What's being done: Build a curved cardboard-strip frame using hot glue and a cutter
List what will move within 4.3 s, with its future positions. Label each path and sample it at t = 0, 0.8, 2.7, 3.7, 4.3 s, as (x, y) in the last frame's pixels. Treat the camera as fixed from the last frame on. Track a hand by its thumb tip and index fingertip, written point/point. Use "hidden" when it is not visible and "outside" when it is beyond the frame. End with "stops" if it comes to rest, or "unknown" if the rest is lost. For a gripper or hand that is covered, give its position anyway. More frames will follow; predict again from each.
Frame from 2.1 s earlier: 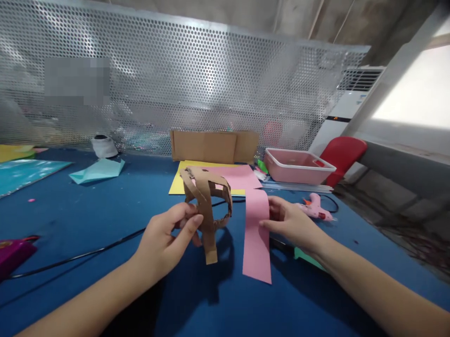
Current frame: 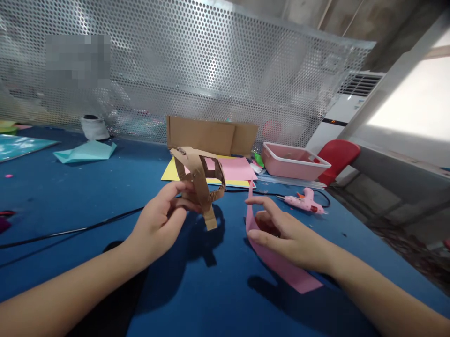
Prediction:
curved cardboard-strip frame: (200, 181) (198, 182) (194, 177) (224, 214) (223, 210)
pink paper strip: (264, 248) (240, 266) (285, 201) (267, 208) (255, 216)
left hand: (187, 209)/(196, 191) (189, 210)/(194, 190) (187, 205)/(185, 186) (211, 232)/(225, 223) (217, 239)/(231, 232)
right hand: (247, 233)/(241, 209) (242, 275)/(255, 262) (286, 185)/(276, 194) (251, 232)/(248, 215) (240, 240)/(239, 222)

